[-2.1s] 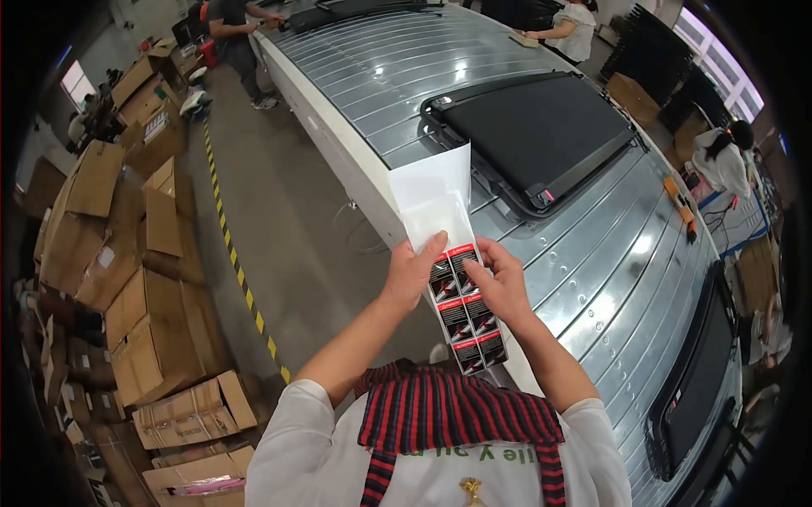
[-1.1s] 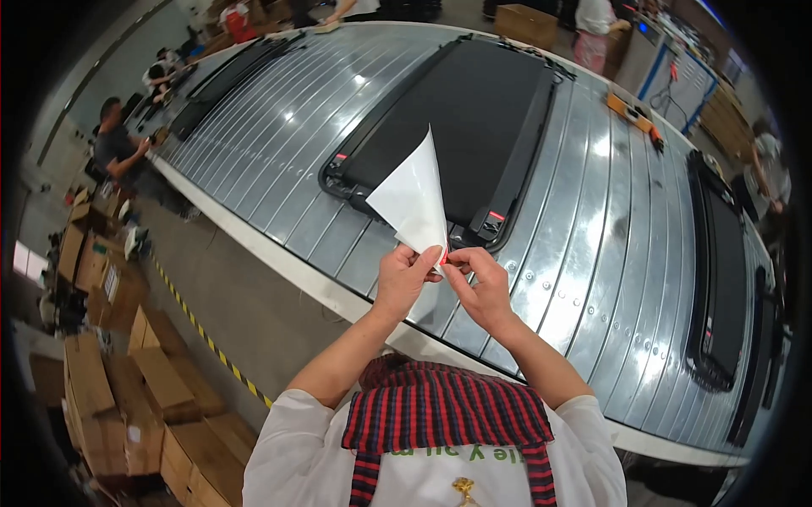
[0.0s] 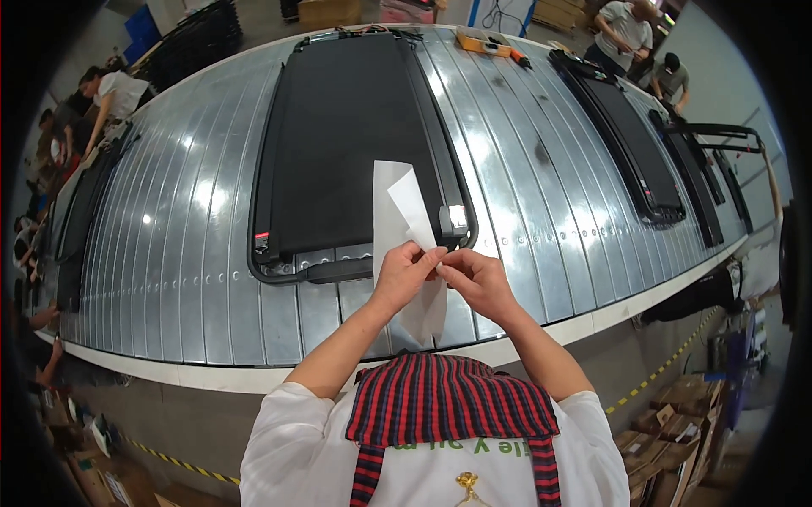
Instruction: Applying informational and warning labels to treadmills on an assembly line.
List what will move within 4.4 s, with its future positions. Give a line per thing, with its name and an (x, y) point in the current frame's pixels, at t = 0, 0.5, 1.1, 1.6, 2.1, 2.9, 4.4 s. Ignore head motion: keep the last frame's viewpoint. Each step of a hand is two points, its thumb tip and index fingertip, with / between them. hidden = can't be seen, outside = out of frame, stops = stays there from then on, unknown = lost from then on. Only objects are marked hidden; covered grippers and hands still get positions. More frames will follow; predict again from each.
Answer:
bunch of white label sheets: (409, 241) (407, 237) (455, 237) (471, 262) (438, 243) (454, 257) (423, 254)
red and black warning label: hidden hidden hidden (450, 289) (582, 178) (540, 180) (452, 200)
left hand: (440, 250)/(435, 260) (396, 241)/(406, 238) (445, 232)/(447, 239) (472, 255)/(469, 260) (421, 250)/(429, 244) (439, 264)/(435, 255) (433, 227)/(438, 224)
right hand: (447, 266)/(446, 267) (422, 257)/(418, 257) (470, 278)/(471, 266) (475, 280)/(470, 272) (545, 233)/(575, 192) (522, 247)/(541, 198) (460, 195)/(463, 201)

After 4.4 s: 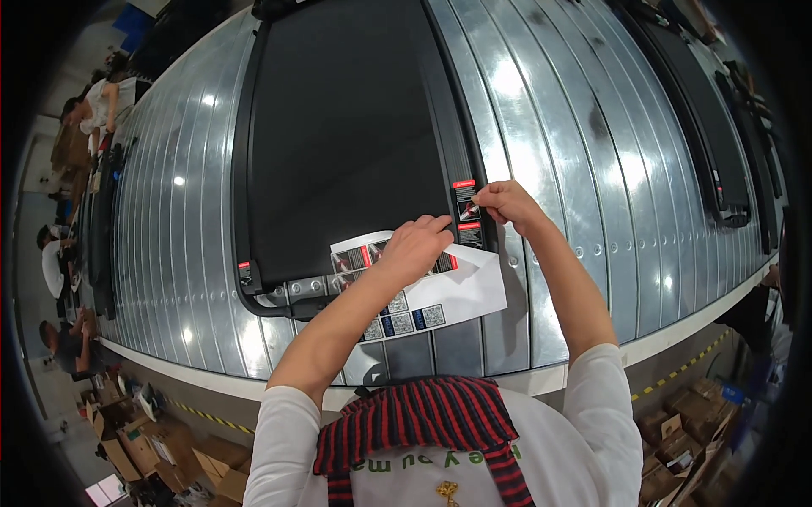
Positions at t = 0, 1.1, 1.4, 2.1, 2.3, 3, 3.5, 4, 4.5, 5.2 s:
bunch of white label sheets: (419, 285) (419, 288) (418, 286) (417, 283) (417, 281) (303, 309) (212, 362) (156, 358) (156, 364) (154, 383)
left hand: (434, 249)/(440, 244) (437, 249)/(443, 243) (437, 250)/(446, 242) (446, 247)/(452, 241) (444, 247)/(451, 240) (282, 303)/(295, 275) (200, 383)/(200, 340) (163, 382)/(161, 343) (158, 391)/(158, 355) (162, 412)/(157, 374)
right hand: (475, 198)/(479, 204) (476, 200)/(479, 203) (477, 199)/(480, 203) (475, 206)/(491, 196) (469, 198)/(499, 163) (411, 273)/(408, 234) (233, 343)/(237, 339) (168, 377)/(163, 358) (175, 382)/(173, 363) (170, 395)/(172, 388)

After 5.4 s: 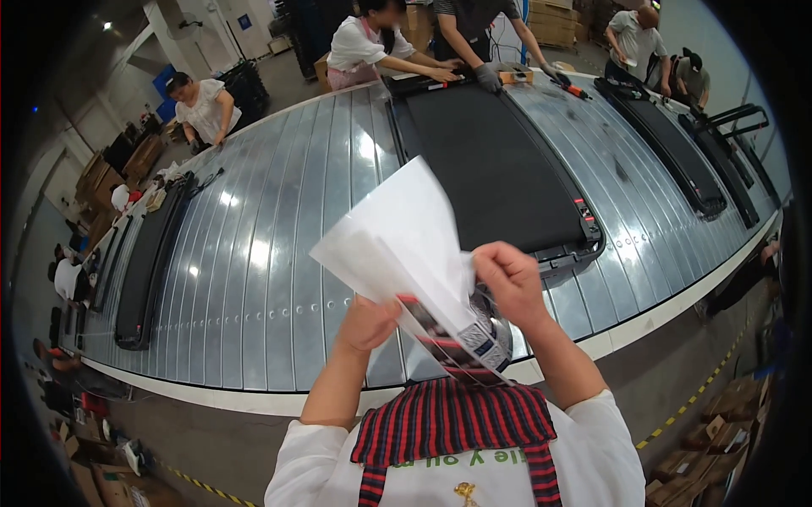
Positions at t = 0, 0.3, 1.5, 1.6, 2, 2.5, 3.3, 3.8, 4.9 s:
bunch of white label sheets: (412, 273) (410, 273) (392, 297) (379, 311) (388, 331) (400, 307) (410, 289) (413, 283) (360, 325)
blue and white QR code label: hidden hidden (453, 255) (471, 243) (459, 240) (442, 239) (445, 237) stops
left hand: (397, 301)/(399, 259) (404, 275)/(405, 268) (378, 308)/(383, 302) (371, 315)/(379, 308) (396, 319)/(396, 317) (406, 295)/(410, 295) (421, 280)/(424, 279) (428, 270)/(428, 270) (332, 343)/(336, 338)
right hand: (479, 261)/(473, 264) (451, 275)/(449, 268) (471, 264)/(472, 262) (485, 248)/(486, 250) (470, 239)/(472, 244) (451, 240)/(454, 243) (454, 240)/(458, 242) (456, 239)/(457, 243) (448, 250)/(450, 234)

